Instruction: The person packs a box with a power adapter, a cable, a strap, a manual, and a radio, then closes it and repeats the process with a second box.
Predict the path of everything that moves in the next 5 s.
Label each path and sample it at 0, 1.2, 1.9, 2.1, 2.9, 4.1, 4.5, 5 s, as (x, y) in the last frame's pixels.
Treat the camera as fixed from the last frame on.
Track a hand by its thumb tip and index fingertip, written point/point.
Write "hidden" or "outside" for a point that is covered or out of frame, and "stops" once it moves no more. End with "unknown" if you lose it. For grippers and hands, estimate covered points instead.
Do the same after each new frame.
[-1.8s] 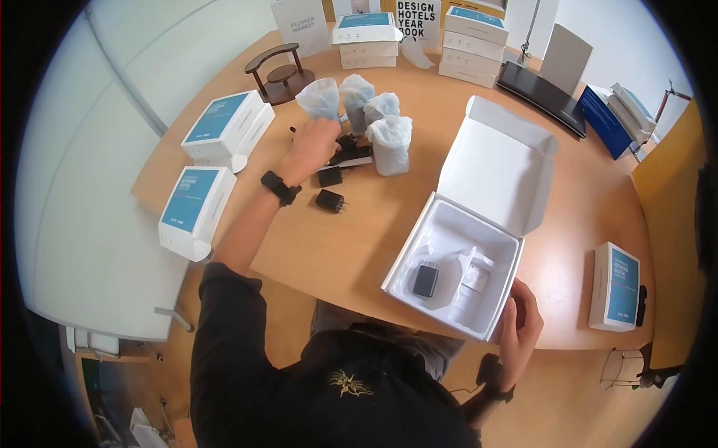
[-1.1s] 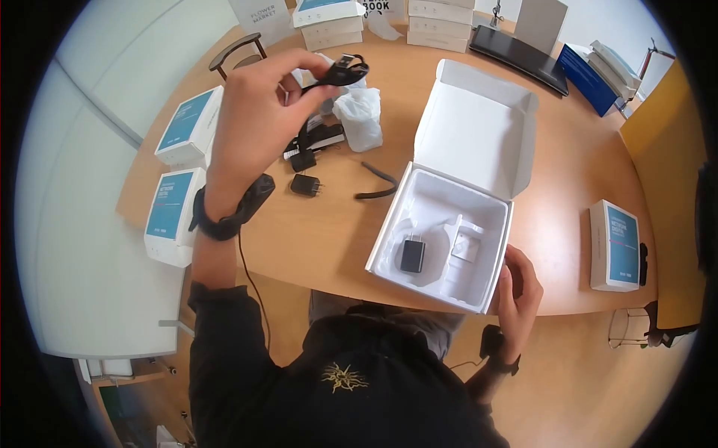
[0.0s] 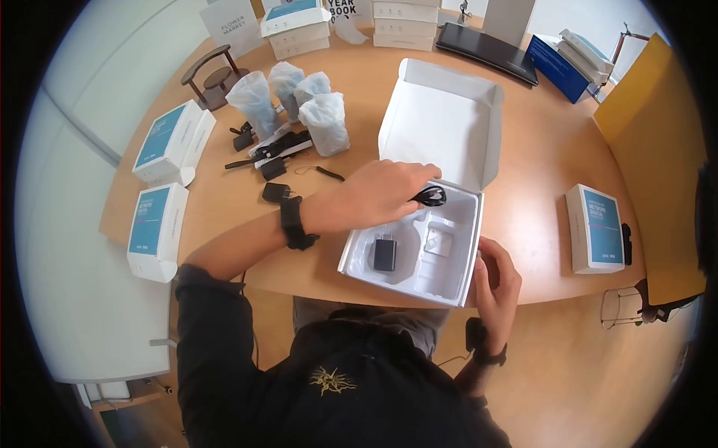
coiled black USB cable: (424, 196) (414, 207) (408, 201) stops
slim white packet: hidden hidden (274, 134) (273, 133) (276, 123) (323, 201) (428, 177) (429, 200)
left hand: (418, 204)/(434, 179) (406, 205)/(409, 200) (256, 141)/(256, 134) (266, 144)/(266, 138) (256, 134)/(254, 129) (323, 198)/(309, 201) (408, 192)/(398, 183) (395, 178)/(385, 166)

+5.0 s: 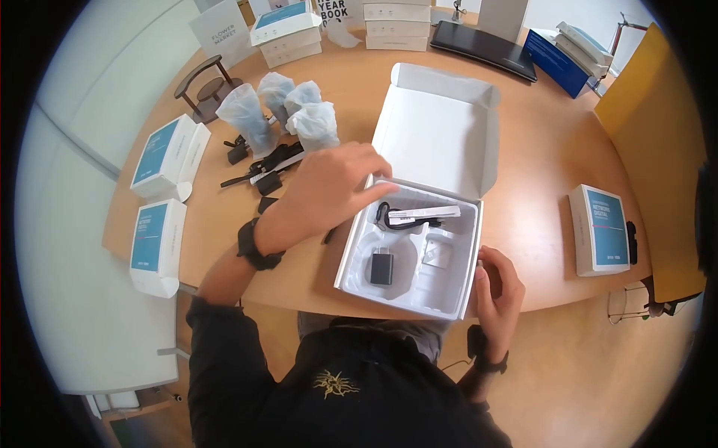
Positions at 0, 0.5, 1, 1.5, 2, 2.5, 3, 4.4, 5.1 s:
white and teal radio box: (420, 222) (419, 220) (419, 219) (418, 219) (422, 204) (420, 216) (420, 215) (421, 214) (420, 224)
radio in white plastic wrap: (315, 127) (315, 127) (323, 136) (323, 135) (454, 238) (447, 269) (442, 273) (442, 274) (440, 264)
left hand: (389, 191)/(377, 179) (391, 216)/(393, 193) (326, 146)/(328, 107) (339, 153)/(327, 111) (458, 274)/(469, 212) (452, 283)/(463, 232) (448, 288)/(452, 240) (435, 282)/(459, 221) (423, 305)/(433, 298)
right hand: (479, 273)/(483, 253) (480, 270)/(483, 253) (483, 271)/(487, 252) (484, 271)/(487, 252) (487, 270)/(492, 244) (460, 290)/(479, 245) stops

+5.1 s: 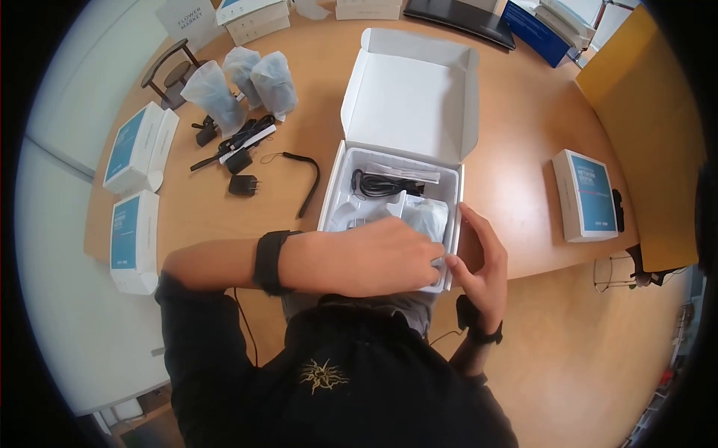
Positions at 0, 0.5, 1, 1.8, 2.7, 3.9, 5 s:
white and teal radio box: (399, 190) (393, 184) (399, 184) (398, 183) (398, 197) (390, 223) (386, 231)
radio in white plastic wrap: (424, 230) (406, 231) (407, 236) (407, 236) (407, 236) hidden hidden
left hand: (408, 277)/(419, 268) (414, 309)/(410, 287) (434, 293)/(417, 268) (343, 118)/(351, 103) (330, 178)/(335, 144) (311, 296)/(315, 254) (303, 298)/(310, 258)
right hand: (444, 259)/(462, 209) (445, 256)/(462, 209) (446, 257)/(462, 210) (447, 258)/(471, 203) (449, 259)/(469, 211) (429, 314)/(447, 287) (431, 316)/(443, 288)

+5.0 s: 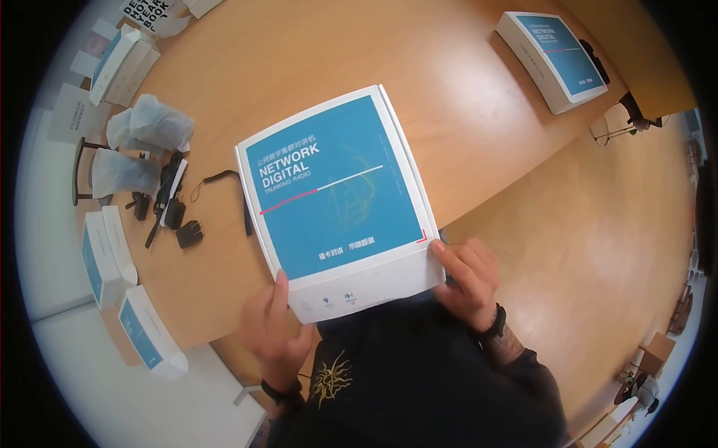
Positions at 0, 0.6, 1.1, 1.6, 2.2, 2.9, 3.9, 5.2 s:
white and teal radio box: (339, 202) (333, 202) (336, 205) (341, 193) (344, 206) (325, 198) (333, 205) (328, 199)
left hand: (300, 310)/(277, 274) (307, 307)/(282, 280) (315, 316)/(292, 289) (326, 308)/(308, 294) (329, 324)/(318, 297) (296, 318)/(279, 304) (288, 329)/(263, 297) (330, 309)/(284, 300)
right hand: (437, 266)/(431, 237) (428, 266)/(428, 239) (433, 248)/(449, 227) (452, 235)/(477, 218) (449, 248)/(456, 220) (429, 256)/(443, 229) (454, 291)/(456, 256) (437, 251)/(435, 189)

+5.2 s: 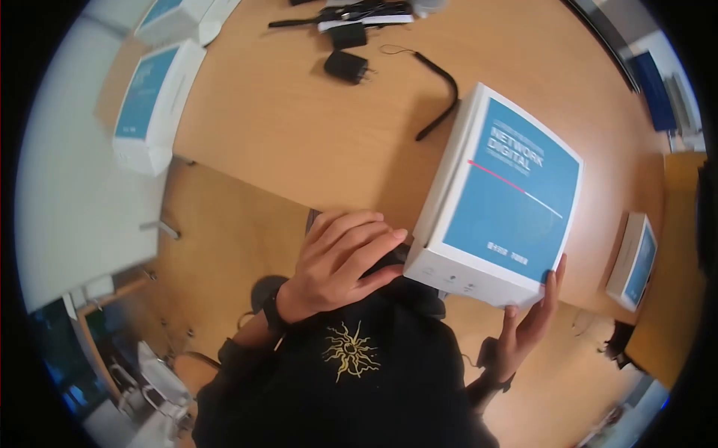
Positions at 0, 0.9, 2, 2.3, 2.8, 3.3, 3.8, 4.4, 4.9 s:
white and teal radio box: (503, 199) (515, 190) (526, 244) (533, 244) (633, 277) (642, 268) stops
left hand: (397, 266)/(396, 229) (426, 238)/(460, 213) (432, 267)/(477, 261) (435, 270)/(476, 257) (438, 247)/(465, 231) (438, 243)/(462, 231) (439, 244)/(461, 232) stops
right hand: (507, 301)/(546, 267) (520, 278)/(551, 273) (482, 283)/(505, 237) (491, 285)/(514, 242) (597, 312)/(635, 296) (617, 303)/(646, 284) (616, 305)/(646, 281) (607, 305)/(644, 278) (613, 305)/(643, 284)

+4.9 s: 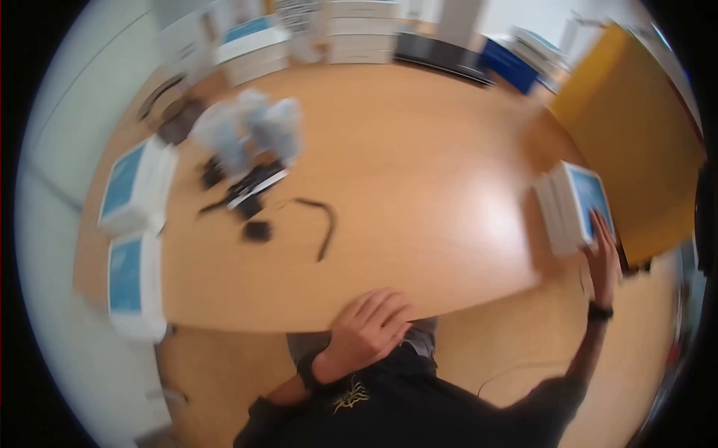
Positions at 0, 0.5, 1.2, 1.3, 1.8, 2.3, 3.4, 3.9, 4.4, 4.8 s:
white and teal radio box: (135, 283) (135, 283) (178, 310) (192, 316) (293, 338) (377, 285) (411, 248) (410, 233) (408, 232) (404, 230)
black wrist strap: (331, 218) (331, 218) (331, 218) (331, 218) (331, 218) (331, 218) (331, 218) (342, 181) (255, 147) (266, 170)
left hand: (401, 324)/(408, 306) (191, 296)/(153, 275) (210, 349)/(193, 330) (230, 356)/(215, 334) (338, 396)/(345, 383) (433, 346)/(447, 323) (395, 70)/(390, 21) (322, 178)/(328, 172) (236, 142)/(235, 137) (260, 187)/(256, 178)
right hand: (585, 249)/(593, 212) (576, 250)/(588, 222) (508, 247)/(526, 223) (494, 247)/(512, 222) (456, 270)/(467, 237) (478, 283)/(476, 245) (451, 320)/(452, 304) (457, 312)/(457, 295) (455, 308)/(455, 291) (451, 306)/(452, 289)

